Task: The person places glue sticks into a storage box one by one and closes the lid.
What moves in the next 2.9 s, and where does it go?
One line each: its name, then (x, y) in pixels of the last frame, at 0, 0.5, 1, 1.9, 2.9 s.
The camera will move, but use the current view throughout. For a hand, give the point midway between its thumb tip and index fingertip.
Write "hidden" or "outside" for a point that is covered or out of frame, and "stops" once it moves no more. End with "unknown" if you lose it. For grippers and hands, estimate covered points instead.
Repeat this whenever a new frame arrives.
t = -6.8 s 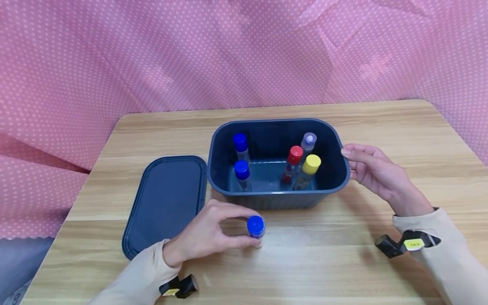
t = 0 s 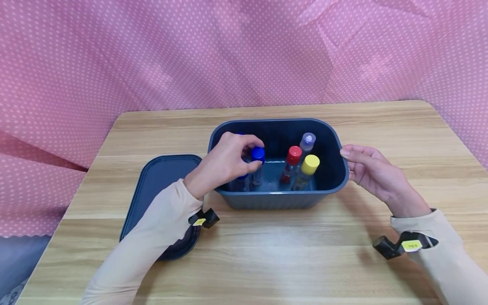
left hand: (259, 155) (249, 146) (192, 143) (144, 192) (126, 214)

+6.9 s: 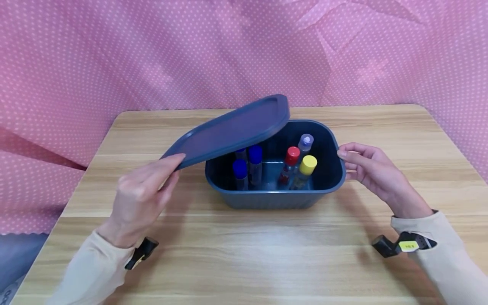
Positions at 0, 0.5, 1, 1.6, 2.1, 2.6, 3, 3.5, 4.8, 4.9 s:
dark blue storage box lid: (227, 132) (252, 137) (267, 140) (274, 143) (279, 142) (280, 144) (277, 148) (276, 151) (274, 155) (273, 155)
left hand: (178, 163) (202, 164) (218, 165) (226, 162) (195, 138) (203, 144) (202, 147) (204, 152) (236, 136) (238, 137)
right hand: (335, 154) (337, 151) (341, 143) (336, 143) (340, 141) unknown

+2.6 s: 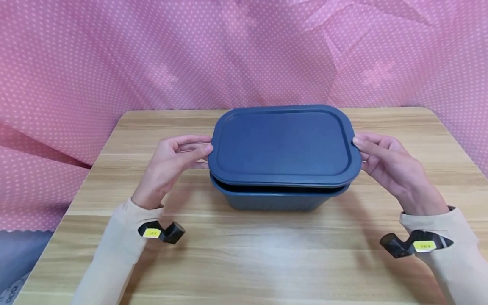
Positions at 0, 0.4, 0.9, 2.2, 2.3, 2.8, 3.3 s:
dark blue storage box lid: (284, 145) (282, 149) (281, 152) (279, 157) stops
left hand: (208, 144) (207, 147) (208, 152) (241, 137) stops

